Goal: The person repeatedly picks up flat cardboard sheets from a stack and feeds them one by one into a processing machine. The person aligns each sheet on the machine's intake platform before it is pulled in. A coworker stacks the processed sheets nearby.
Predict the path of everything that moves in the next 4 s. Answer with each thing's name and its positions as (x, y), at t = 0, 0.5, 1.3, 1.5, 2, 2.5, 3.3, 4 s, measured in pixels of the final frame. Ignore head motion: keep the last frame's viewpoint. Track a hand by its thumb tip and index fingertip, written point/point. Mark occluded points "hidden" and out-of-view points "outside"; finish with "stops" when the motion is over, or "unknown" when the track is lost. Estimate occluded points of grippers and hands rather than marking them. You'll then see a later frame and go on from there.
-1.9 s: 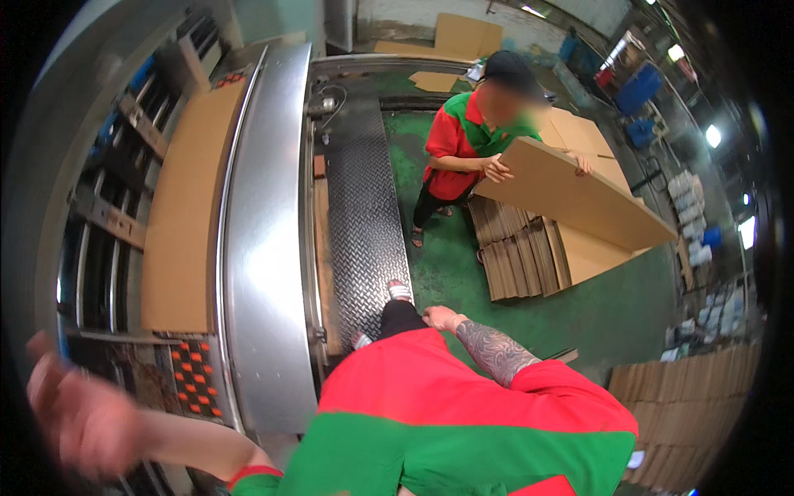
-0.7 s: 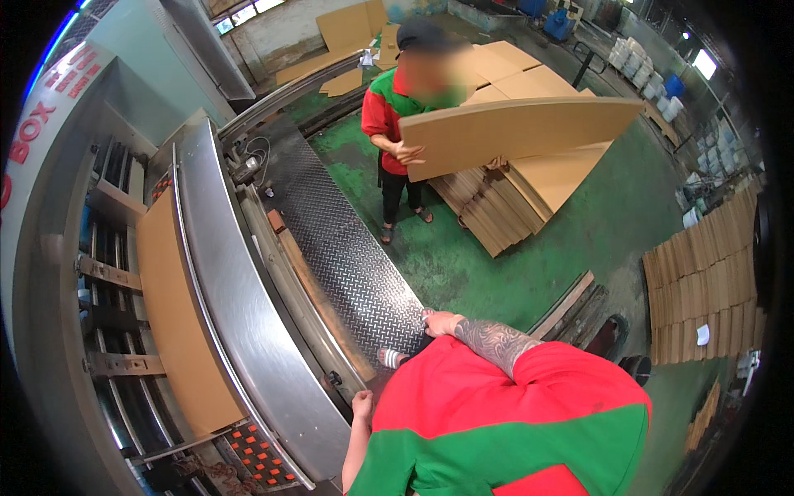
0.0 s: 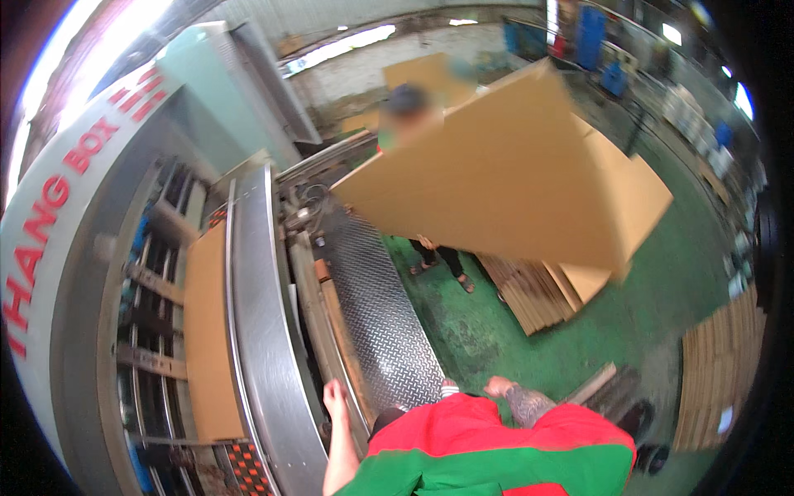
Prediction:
bundle of brown cardboard sheets: (496, 174) (304, 263) (238, 344) (230, 358) (211, 365) (205, 333) (225, 311) (238, 332)
left hand: (336, 381)/(339, 381) (282, 351)/(267, 345) (266, 455)/(258, 459) (283, 463)/(277, 467) (299, 474)/(297, 484) (269, 454)/(262, 467) outside/(239, 488) (290, 455)/(301, 452)
right hand: (485, 390)/(490, 390) (473, 371)/(477, 370) (267, 297)/(256, 286) (206, 322)/(192, 312) (194, 347)/(194, 343) (195, 307)/(198, 305) (262, 282)/(261, 295) (266, 274)/(277, 283)

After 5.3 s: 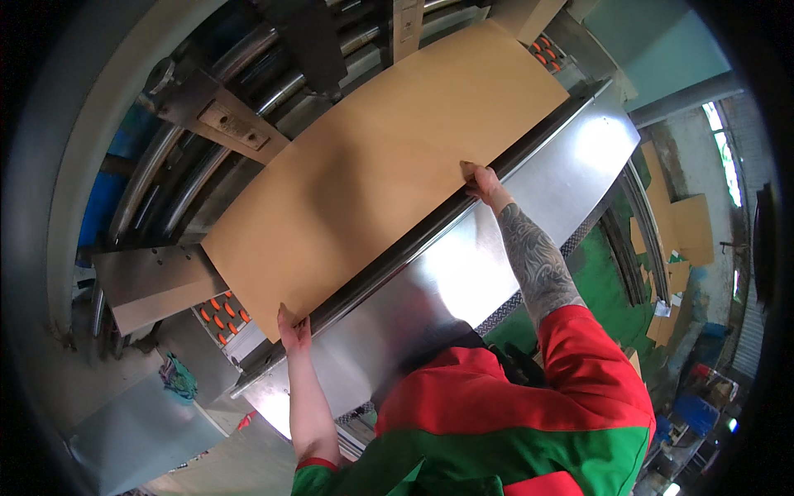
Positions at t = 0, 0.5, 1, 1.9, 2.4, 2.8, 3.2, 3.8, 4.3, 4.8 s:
bundle of brown cardboard sheets: (378, 174) (391, 157) (388, 169) (372, 198) stops
left hand: (276, 309)/(282, 303) (269, 311)/(281, 297) (287, 308)/(306, 301) (375, 397)/(363, 372) (364, 393)/(357, 362) (362, 386)/(352, 350) (356, 384)/(340, 356) (358, 391)/(341, 354) stops
right hand: (464, 163)/(462, 164) (467, 155)/(462, 158) (443, 191)/(460, 182) (445, 359)/(455, 345) (436, 411)/(443, 402) (428, 443)/(429, 437) (408, 458)/(409, 454) (415, 454)/(417, 448) stops

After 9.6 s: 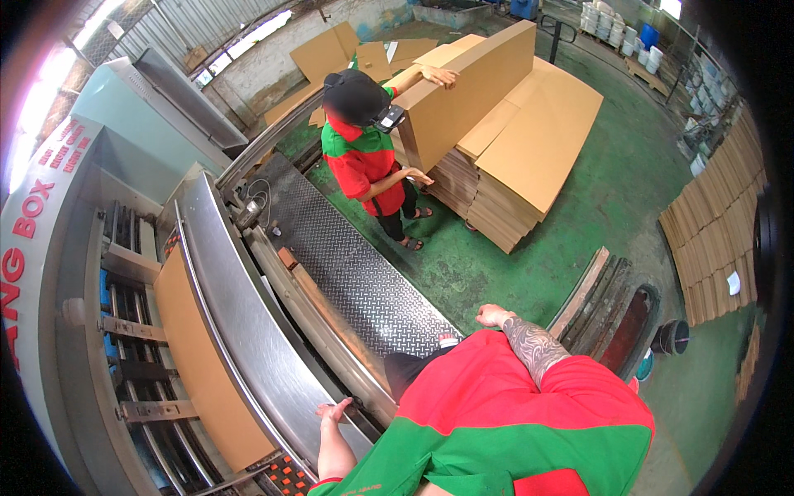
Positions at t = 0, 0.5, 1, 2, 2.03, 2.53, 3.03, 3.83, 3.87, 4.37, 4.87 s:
left hand: (352, 398)/(316, 407) (351, 398)/(315, 406) (351, 398)/(315, 406) (343, 401)/(340, 408) (343, 400)/(340, 408) (343, 400)/(340, 409) (345, 400)/(340, 408) (346, 400)/(340, 409) (347, 401)/(342, 410) (356, 396)/(323, 404) (359, 396)/(320, 404)

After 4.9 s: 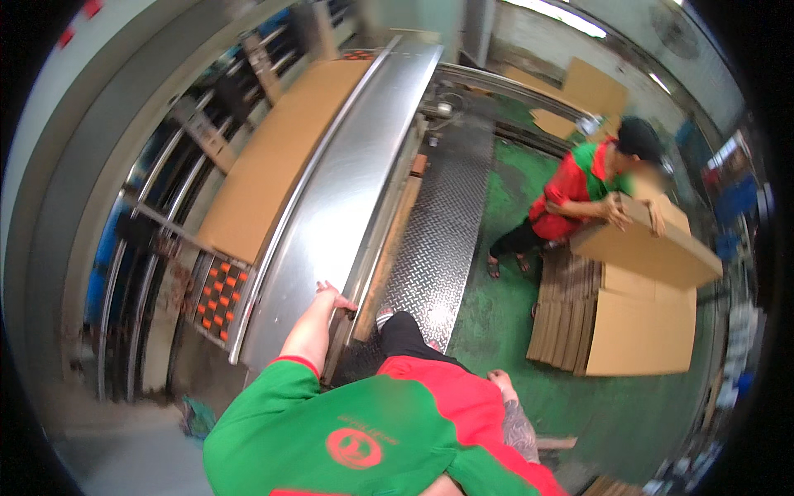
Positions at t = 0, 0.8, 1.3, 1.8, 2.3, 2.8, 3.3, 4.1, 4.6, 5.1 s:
left hand: (357, 311)/(323, 279) (348, 302)/(334, 304) (344, 302)/(325, 299) (341, 301)/(325, 287) (178, 355)/(177, 357) (138, 430)/(110, 401) (131, 401)/(103, 361) unknown
right hand: (487, 373)/(489, 375) (464, 390)/(463, 393) (464, 395)/(463, 399) (476, 372)/(479, 372) (446, 334)/(450, 330) (457, 327)/(463, 320) (461, 318)/(466, 312) (431, 314)/(437, 310) (449, 333)/(454, 330) (445, 330)/(451, 325)

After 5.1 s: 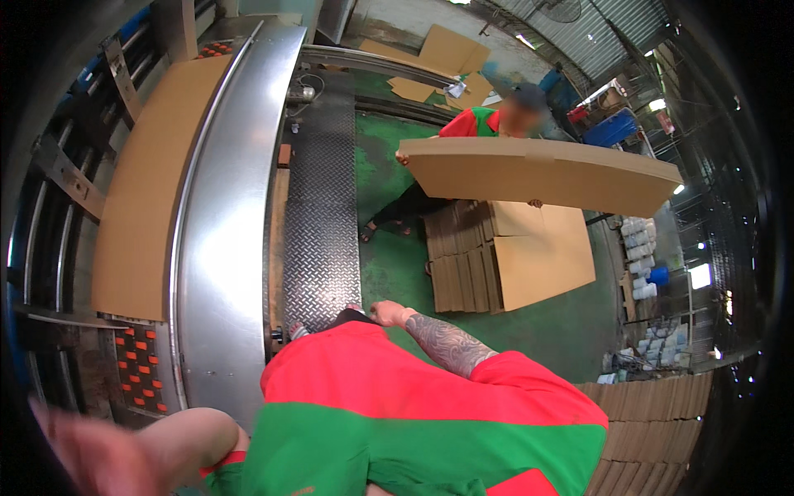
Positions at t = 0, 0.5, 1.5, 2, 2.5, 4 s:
bundle of brown cardboard sheets: (540, 174) (540, 174) (218, 179) (189, 171) (145, 92) (155, 221)
left hand: (85, 452)/(76, 442) (317, 353)/(320, 353) (142, 293)/(146, 265) (171, 384)/(165, 362) (207, 432)/(201, 425) (152, 367)/(137, 346)
right hand: (369, 319)/(371, 311) (373, 323)/(376, 318) (369, 299)/(370, 292) (282, 112)/(278, 95) (198, 153)/(194, 145) (177, 110)/(175, 108)

